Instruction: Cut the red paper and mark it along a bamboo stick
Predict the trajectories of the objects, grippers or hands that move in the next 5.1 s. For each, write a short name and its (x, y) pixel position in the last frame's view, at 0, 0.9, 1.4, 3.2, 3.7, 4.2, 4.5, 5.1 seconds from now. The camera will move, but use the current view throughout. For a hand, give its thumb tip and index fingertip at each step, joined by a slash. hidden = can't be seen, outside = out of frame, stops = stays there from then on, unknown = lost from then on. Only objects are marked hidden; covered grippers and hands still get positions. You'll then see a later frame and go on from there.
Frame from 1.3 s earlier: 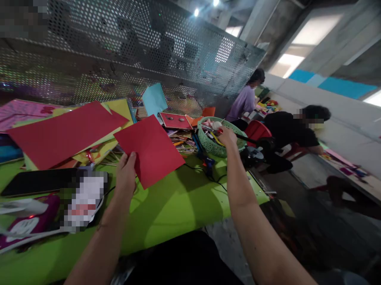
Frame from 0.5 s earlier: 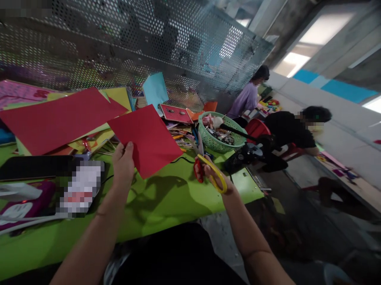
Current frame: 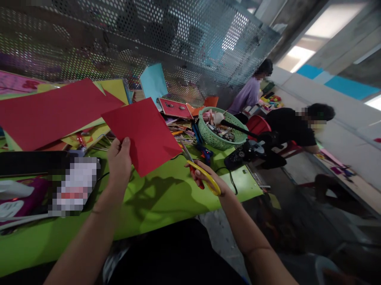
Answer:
red paper sheet: hidden (142, 136) (143, 135) (143, 136) (143, 136) (144, 136) (149, 141) (149, 140)

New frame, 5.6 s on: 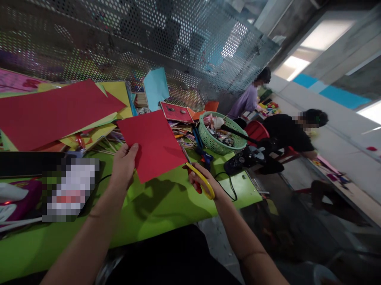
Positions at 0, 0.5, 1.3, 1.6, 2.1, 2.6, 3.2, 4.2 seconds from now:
red paper sheet: (152, 145) (153, 146) (153, 146) (154, 148) (156, 148) (156, 149) (159, 152) (161, 153)
left hand: (141, 144)/(140, 141) (142, 144)/(142, 141) (142, 144)/(141, 142) (143, 145)/(142, 144) (144, 145)/(144, 144) (145, 145)/(145, 143) (148, 147)/(147, 146) (149, 148)/(149, 148)

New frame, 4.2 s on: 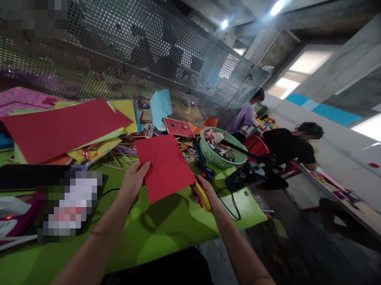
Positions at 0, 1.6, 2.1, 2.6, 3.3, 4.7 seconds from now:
red paper sheet: (165, 167) (169, 172) stops

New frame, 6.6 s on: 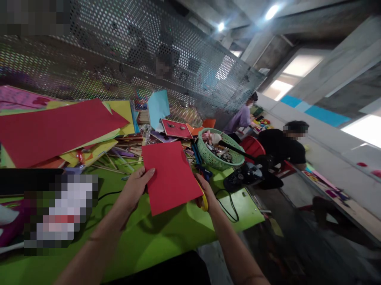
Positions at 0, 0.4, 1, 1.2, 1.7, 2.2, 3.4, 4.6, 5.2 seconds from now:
red paper sheet: (170, 177) (174, 180) (174, 182) (175, 183) (178, 184) (176, 185) (145, 157) (169, 170) (169, 168)
yellow and red handled scissors: (201, 188) (201, 186) (201, 184) (202, 184) (203, 184) (202, 183) (211, 146) (216, 154) (216, 154)
left hand: (160, 169)/(158, 169) (164, 171)/(160, 174) (165, 172)/(161, 177) (165, 172)/(161, 177) (167, 175)/(165, 177) (166, 173)/(164, 177) (131, 158)/(127, 156) (157, 169)/(157, 165) (163, 174)/(158, 172)
right hand: (189, 181)/(187, 178) (190, 181)/(188, 179) (190, 180)/(187, 175) (191, 179)/(189, 177) (192, 178)/(189, 174) (195, 172)/(191, 174) (216, 147)/(216, 143) (215, 185)/(211, 171) (196, 170)/(196, 161)

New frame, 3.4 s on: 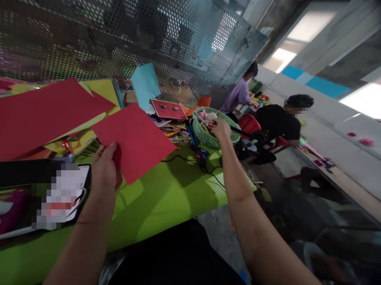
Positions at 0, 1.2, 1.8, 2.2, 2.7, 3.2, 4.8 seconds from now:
red paper sheet: (135, 142) (160, 149) (162, 148) (166, 183) (161, 186) (162, 187) (116, 211)
left hand: (119, 144)/(115, 141) (149, 152)/(149, 149) (156, 157)/(152, 156) (114, 164)/(116, 160) (159, 218)/(160, 198) (160, 204)/(163, 188) (99, 267)/(106, 236)
right hand: (211, 127)/(211, 123) (209, 163)/(205, 150) (190, 151)/(189, 142) (185, 162)/(180, 156) (175, 194)/(168, 179) (175, 203)/(168, 184) (170, 217)/(163, 190)

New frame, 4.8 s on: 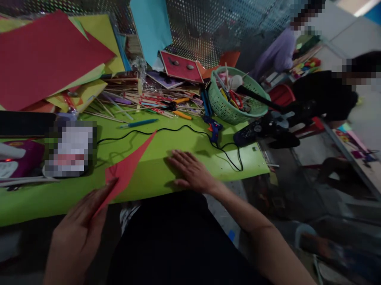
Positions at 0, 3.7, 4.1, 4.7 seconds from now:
red paper sheet: (124, 170) (170, 158) stops

